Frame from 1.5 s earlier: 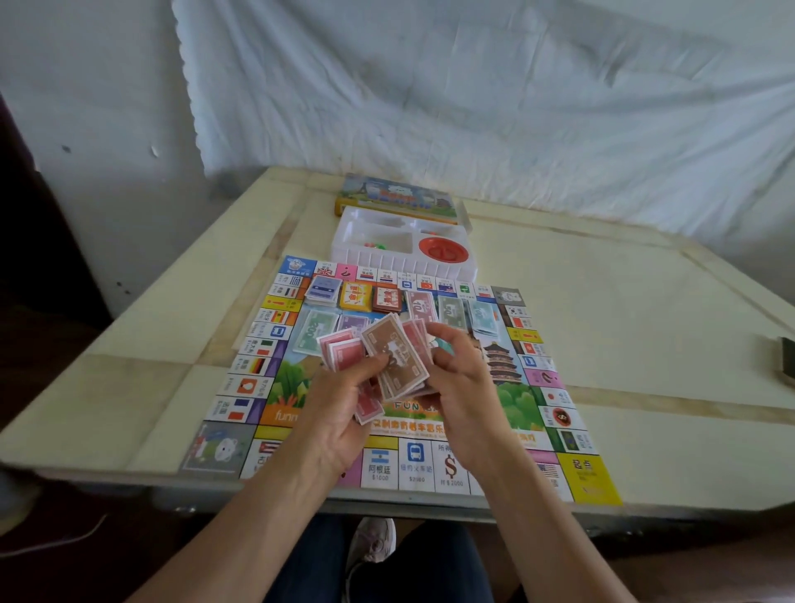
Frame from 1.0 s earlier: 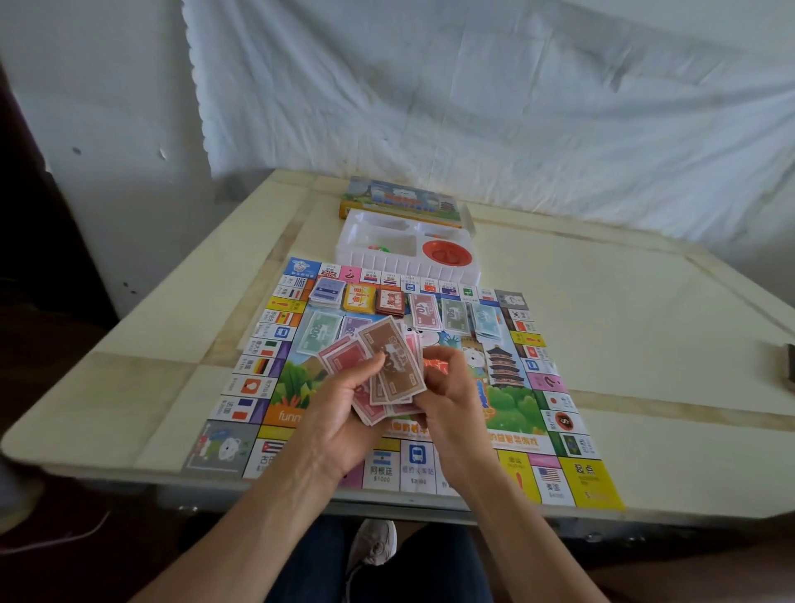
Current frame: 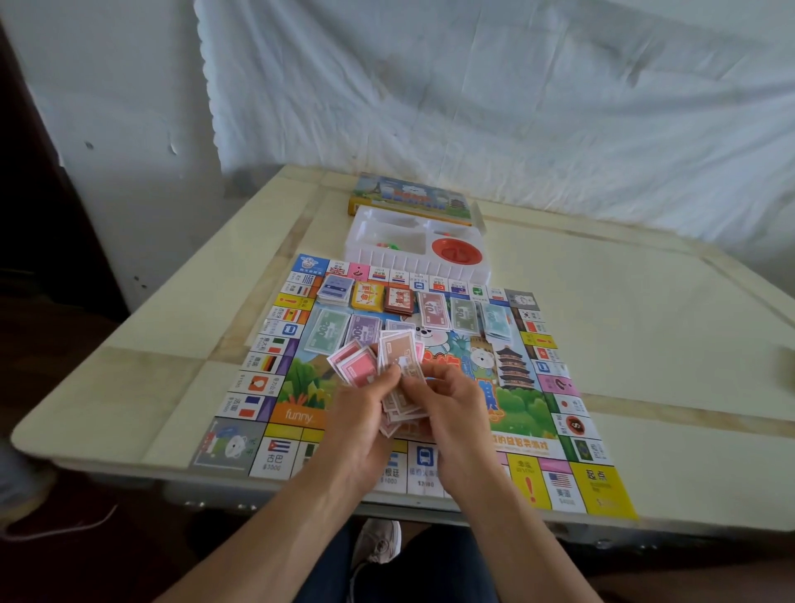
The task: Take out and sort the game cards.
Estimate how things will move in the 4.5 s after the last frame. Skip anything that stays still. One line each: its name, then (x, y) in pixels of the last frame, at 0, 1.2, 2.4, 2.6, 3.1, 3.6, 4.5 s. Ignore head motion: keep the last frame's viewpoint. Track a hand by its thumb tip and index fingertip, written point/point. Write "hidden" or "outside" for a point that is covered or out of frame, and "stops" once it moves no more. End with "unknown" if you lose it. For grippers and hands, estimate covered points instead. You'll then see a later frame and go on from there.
brown play money stack: (400, 366) (421, 367) (439, 402) (441, 406) (448, 384) (446, 372) (440, 378)
red play money stack: (356, 366) (367, 368) (391, 365) (393, 367) (365, 358) (388, 365) (401, 396)
left hand: (401, 367)/(414, 369) (392, 348)/(421, 351) (412, 371)/(437, 364) (414, 367)/(432, 354) (380, 367)/(404, 355) (434, 365)/(435, 372) (443, 370)/(454, 363)
right hand: (401, 377)/(405, 369) (415, 379)/(413, 368) (447, 397)/(448, 387) (455, 390)/(451, 391) (468, 389)/(455, 401) (446, 386)/(441, 393) (440, 404)/(464, 345)

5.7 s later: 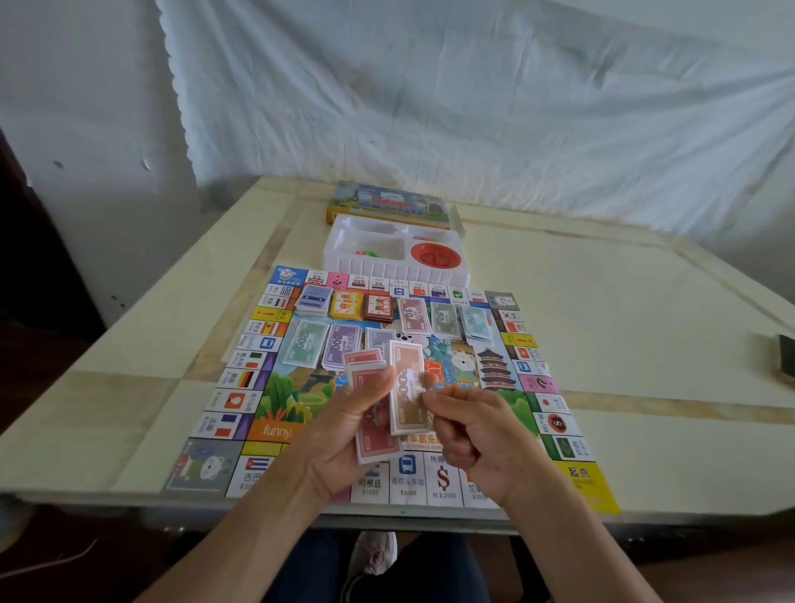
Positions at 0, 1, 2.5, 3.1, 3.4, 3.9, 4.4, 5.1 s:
brown play money stack: (410, 385) (422, 360) stops
red play money stack: (373, 408) (330, 392) (350, 386) (396, 411) (399, 409) (412, 395) (422, 397) (473, 356)
left hand: (410, 381)/(438, 382) (354, 348)/(361, 354) (364, 348)/(383, 349) (359, 365)/(384, 356) (361, 370)/(388, 357) (388, 381)/(385, 363) (403, 382)/(405, 369) (399, 381)/(406, 373)
right hand: (422, 401)/(422, 410) (435, 367)/(442, 361) (379, 400)/(382, 399) (413, 404)/(406, 400) (416, 401)/(409, 395) (422, 397)/(416, 418) (432, 392)/(426, 399) (483, 364)/(487, 367)

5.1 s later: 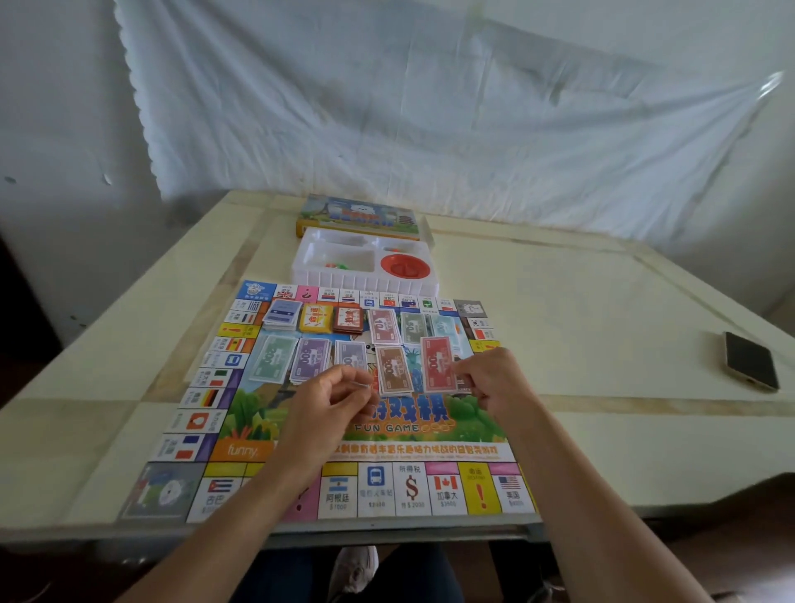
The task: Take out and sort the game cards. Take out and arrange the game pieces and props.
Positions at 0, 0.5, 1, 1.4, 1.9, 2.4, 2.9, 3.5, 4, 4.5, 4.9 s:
small clear plastic bag: (337, 265) (337, 265) (337, 265) (337, 265) (337, 265) (337, 265) (337, 265) (357, 259) (377, 253) (386, 307) (373, 339)
green house pieces: (342, 266) (342, 266) (342, 266) (342, 266) (342, 266) (342, 266) (342, 266) (359, 259) (378, 252) (384, 307) (371, 341)
red house pieces: hidden hidden hidden hidden hidden hidden hidden hidden (386, 246) (389, 297) (367, 326)
left hand: (366, 393)/(374, 384) (369, 396)/(377, 390) (371, 396)/(378, 390) (369, 398)/(377, 391) (369, 398)/(377, 391) (368, 392)/(377, 388) (328, 251)/(340, 253) (344, 262)/(346, 276) (382, 256)/(378, 255) (364, 305)/(375, 301) (368, 336)/(360, 333)
right hand: (451, 372)/(454, 374) (446, 369)/(459, 372) (458, 369)/(456, 369) (450, 367)/(447, 369) (447, 370)/(448, 373) (458, 371)/(454, 373) (419, 283)/(417, 294) (400, 293)/(388, 286) (408, 278)/(408, 260) (403, 308)/(410, 311) (392, 333)/(390, 338)

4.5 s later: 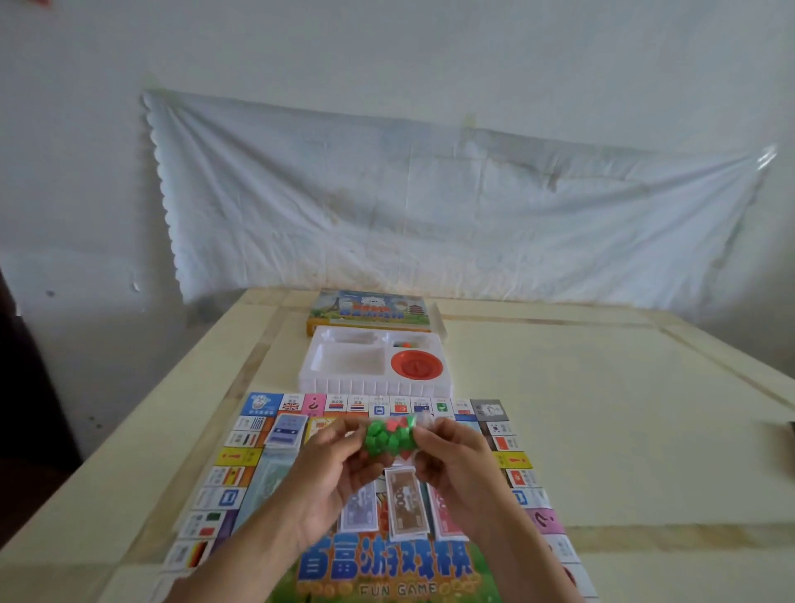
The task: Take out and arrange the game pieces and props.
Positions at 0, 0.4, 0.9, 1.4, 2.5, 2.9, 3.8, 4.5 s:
small clear plastic bag: (391, 436) (377, 481) (355, 510) (339, 529) (347, 538) (355, 526) (321, 544) (279, 560)
green house pieces: (389, 439) (376, 481) (352, 510) (344, 521) (354, 533) (366, 529) (358, 518) (297, 545)
red house pieces: (395, 424) (371, 462) hidden hidden hidden hidden hidden (267, 584)
left hand: (368, 434)/(380, 428) (371, 480)/(364, 468) (392, 519)/(382, 459) (388, 540)/(374, 461) (388, 567)/(365, 515) (379, 558)/(361, 550) (303, 557)/(281, 550) outside/(267, 520)
right hand: (411, 435)/(418, 442) (399, 471)/(397, 477) (364, 513)/(368, 515) (366, 511)/(368, 511) (364, 519)/(363, 521) (371, 507)/(367, 512) (335, 568)/(335, 527) (280, 587)/(269, 527)

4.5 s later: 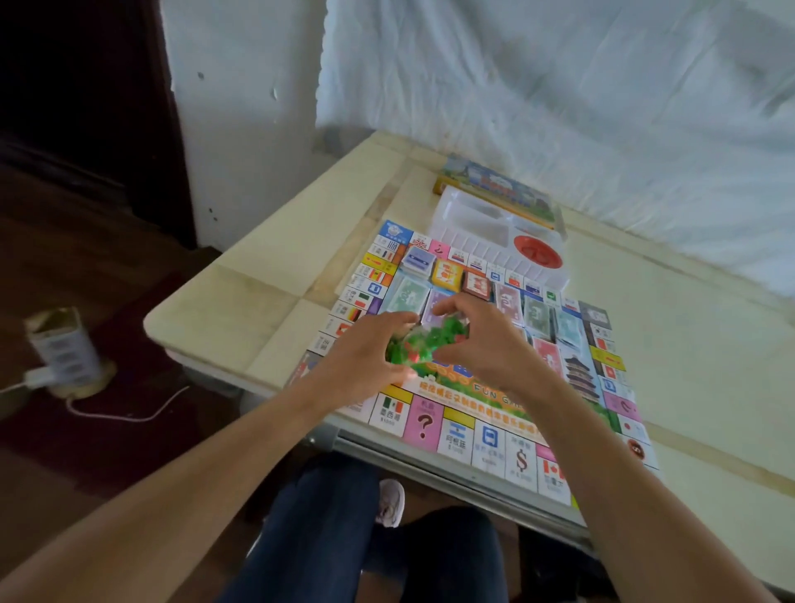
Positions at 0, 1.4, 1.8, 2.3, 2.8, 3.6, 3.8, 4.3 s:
small clear plastic bag: (435, 336) (438, 322) (448, 320) (465, 285) (502, 262) (481, 225) (479, 224) hidden
green house pieces: (420, 343) (413, 352) (412, 355) (404, 363) stops
red house pieces: (411, 352) (397, 347) (410, 351) (428, 348) stops
left hand: (419, 372)/(419, 310) (423, 374)/(417, 323) (428, 372)/(423, 320) (453, 281)/(439, 258) (478, 250)/(498, 238) (466, 220)/(474, 208) (467, 213)/(472, 206) (422, 345)/(421, 324)
right hand: (433, 353)/(429, 312) (451, 323)/(442, 293) (464, 314)/(458, 288) (487, 313)/(501, 265) (527, 261)/(523, 265) (503, 227)/(489, 222) (505, 230)/(489, 221) (437, 360)/(425, 342)

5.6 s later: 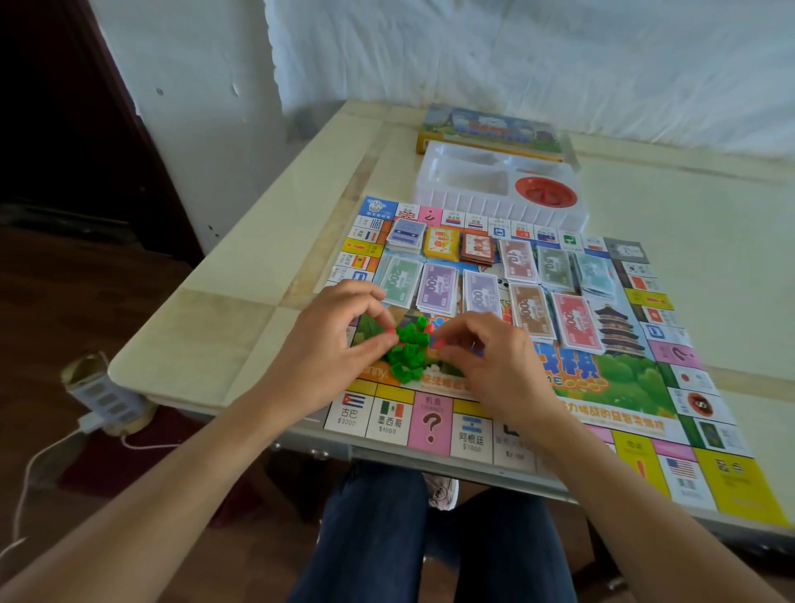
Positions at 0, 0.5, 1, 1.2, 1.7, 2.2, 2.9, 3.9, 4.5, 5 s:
red house pieces: (431, 341) (479, 391) (434, 331) (478, 390) (478, 390) (479, 346) (509, 362) (478, 375) (478, 375) hidden
left hand: (397, 335)/(394, 328) (477, 366)/(467, 335) (401, 339)/(403, 332) (400, 348)/(406, 334) (403, 346)/(408, 331) (398, 341)/(400, 336) (506, 348)/(509, 338) (412, 358)/(408, 297) (395, 376)/(389, 295) (389, 364)/(404, 307)
right hand: (439, 345)/(434, 341) (488, 345)/(481, 325) (434, 330)/(431, 325) (447, 331)/(440, 337) (478, 334)/(470, 336) (478, 343)/(473, 338) (504, 347)/(499, 343) (449, 353)/(442, 316) (426, 374)/(419, 336) (396, 373)/(392, 331)

